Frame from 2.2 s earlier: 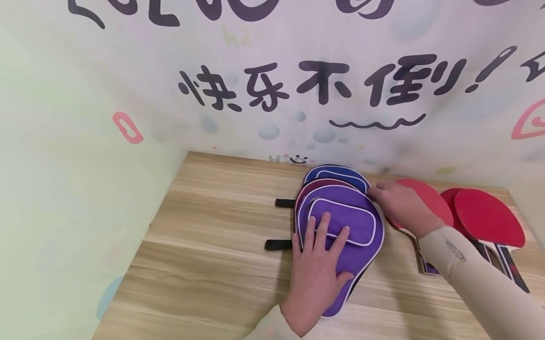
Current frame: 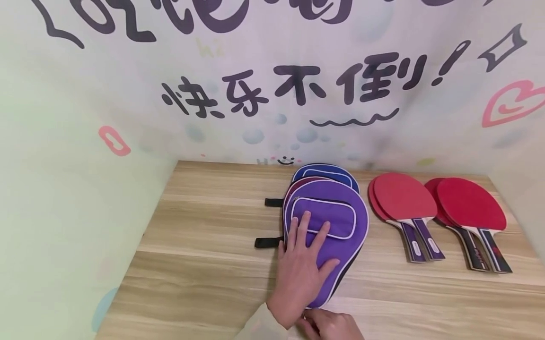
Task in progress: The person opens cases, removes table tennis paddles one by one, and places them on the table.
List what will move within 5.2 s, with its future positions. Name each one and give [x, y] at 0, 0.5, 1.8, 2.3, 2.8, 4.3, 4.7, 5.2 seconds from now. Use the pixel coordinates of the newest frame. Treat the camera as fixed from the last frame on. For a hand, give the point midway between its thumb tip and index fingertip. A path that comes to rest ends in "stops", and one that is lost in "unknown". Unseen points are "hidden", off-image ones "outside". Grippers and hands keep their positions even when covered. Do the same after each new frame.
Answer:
purple paddle case: [325, 237] [325, 236] [326, 231] [295, 237] [284, 237] [283, 240] hidden hidden
left hand: [332, 241] [333, 241] [332, 241] [282, 229] [241, 232] [256, 240] unknown
right hand: [298, 320] [351, 270] [360, 218] [361, 217] [362, 216] [318, 262] [313, 266] [321, 262]

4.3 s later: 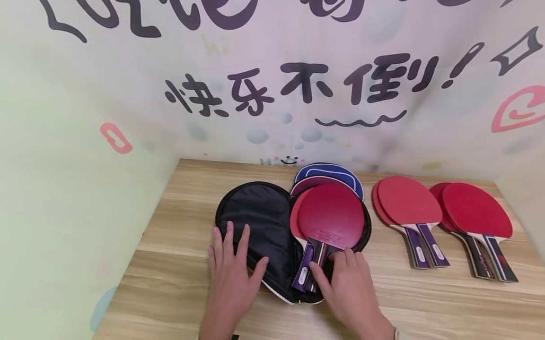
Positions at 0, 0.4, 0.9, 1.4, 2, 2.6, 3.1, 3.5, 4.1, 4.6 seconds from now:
dark red paddle with black handle: [330, 223] [330, 223] [326, 219] [321, 214] [349, 212] [484, 204] [485, 212] [484, 214] stops
right hand: [321, 265] [316, 269] [324, 265] [334, 250] [376, 252] [502, 241] [504, 245] [499, 253] [468, 250] [356, 242]

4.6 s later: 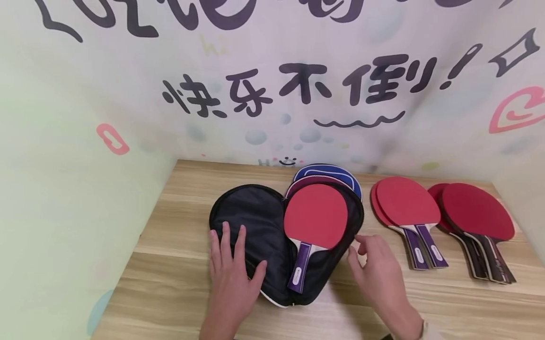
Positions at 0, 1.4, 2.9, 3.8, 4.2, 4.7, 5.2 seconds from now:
red paddle with purple handle: [315, 223] [314, 223] [411, 188] [410, 203] stops
left hand: [256, 244] [264, 250] [220, 244] [237, 247] [238, 248] [236, 246] [237, 242]
right hand: [355, 243] [303, 276] [423, 223] [429, 240] [401, 214] [325, 191] [346, 198]

